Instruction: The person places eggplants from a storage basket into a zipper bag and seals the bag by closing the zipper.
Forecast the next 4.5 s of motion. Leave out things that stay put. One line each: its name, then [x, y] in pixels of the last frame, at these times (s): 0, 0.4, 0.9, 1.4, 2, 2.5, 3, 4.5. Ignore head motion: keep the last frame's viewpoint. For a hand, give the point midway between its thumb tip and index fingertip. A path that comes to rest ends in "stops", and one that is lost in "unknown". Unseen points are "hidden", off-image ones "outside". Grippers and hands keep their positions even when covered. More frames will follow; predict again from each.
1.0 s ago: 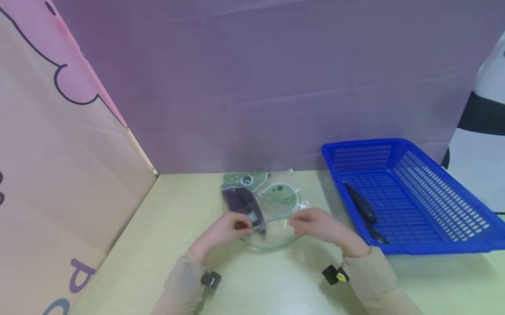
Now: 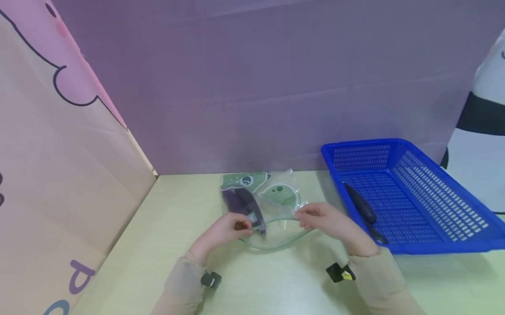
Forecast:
right hand: [298, 216] [306, 206] [309, 202] [317, 195] [333, 183] [345, 178] [363, 177] [364, 188]

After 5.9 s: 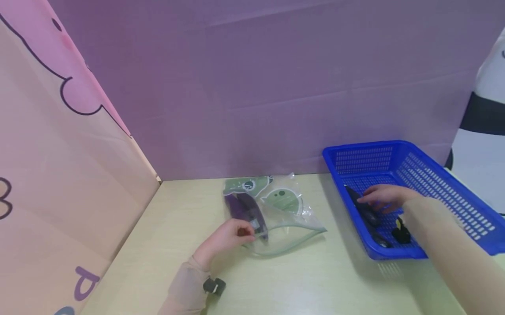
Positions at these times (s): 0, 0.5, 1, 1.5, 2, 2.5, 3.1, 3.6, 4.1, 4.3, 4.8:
dark purple eggplant: [361, 207] [362, 207] [362, 208] [363, 208] [366, 208] [368, 209] [369, 206] [369, 201] [365, 195] [364, 191] [364, 188]
right hand: [364, 199] [365, 201] [364, 202] [365, 203] [366, 204] [369, 204] [370, 201] [369, 199] [363, 191] [361, 189] [361, 186]

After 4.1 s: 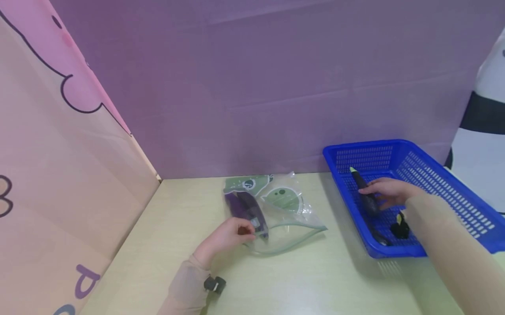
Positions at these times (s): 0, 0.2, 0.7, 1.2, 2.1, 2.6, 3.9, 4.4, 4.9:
dark purple eggplant: [365, 193] [365, 190] [364, 187] [364, 184] [366, 177] [367, 175] [373, 169] [372, 167] [369, 165]
right hand: [363, 190] [361, 188] [361, 185] [359, 182] [363, 175] [367, 172] [370, 165] [370, 163] [371, 160]

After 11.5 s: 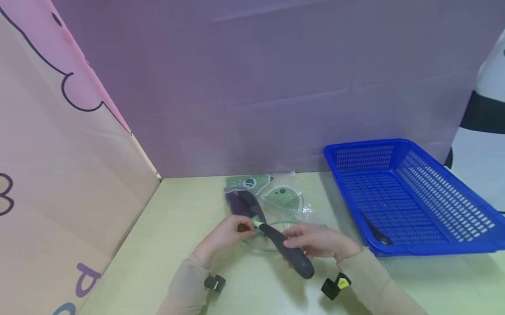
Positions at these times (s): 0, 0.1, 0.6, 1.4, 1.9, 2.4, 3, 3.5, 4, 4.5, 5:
dark purple eggplant: [287, 248] [289, 248] [295, 254] [291, 246] [289, 243] [283, 238] [279, 234] [278, 233] [275, 230] [274, 226] [271, 220]
right hand: [282, 245] [283, 245] [290, 252] [286, 245] [285, 240] [278, 234] [276, 230] [274, 229] [273, 227] [274, 220] [270, 212]

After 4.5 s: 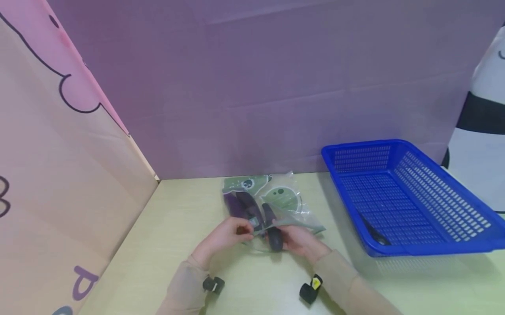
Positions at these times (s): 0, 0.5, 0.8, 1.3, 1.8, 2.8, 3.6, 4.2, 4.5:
dark purple eggplant: [272, 227] [270, 221] [269, 218] [267, 215] [267, 215] [263, 211] stops
right hand: [272, 221] [269, 213] [267, 210] [266, 208] [266, 210] [267, 204] [266, 209] stops

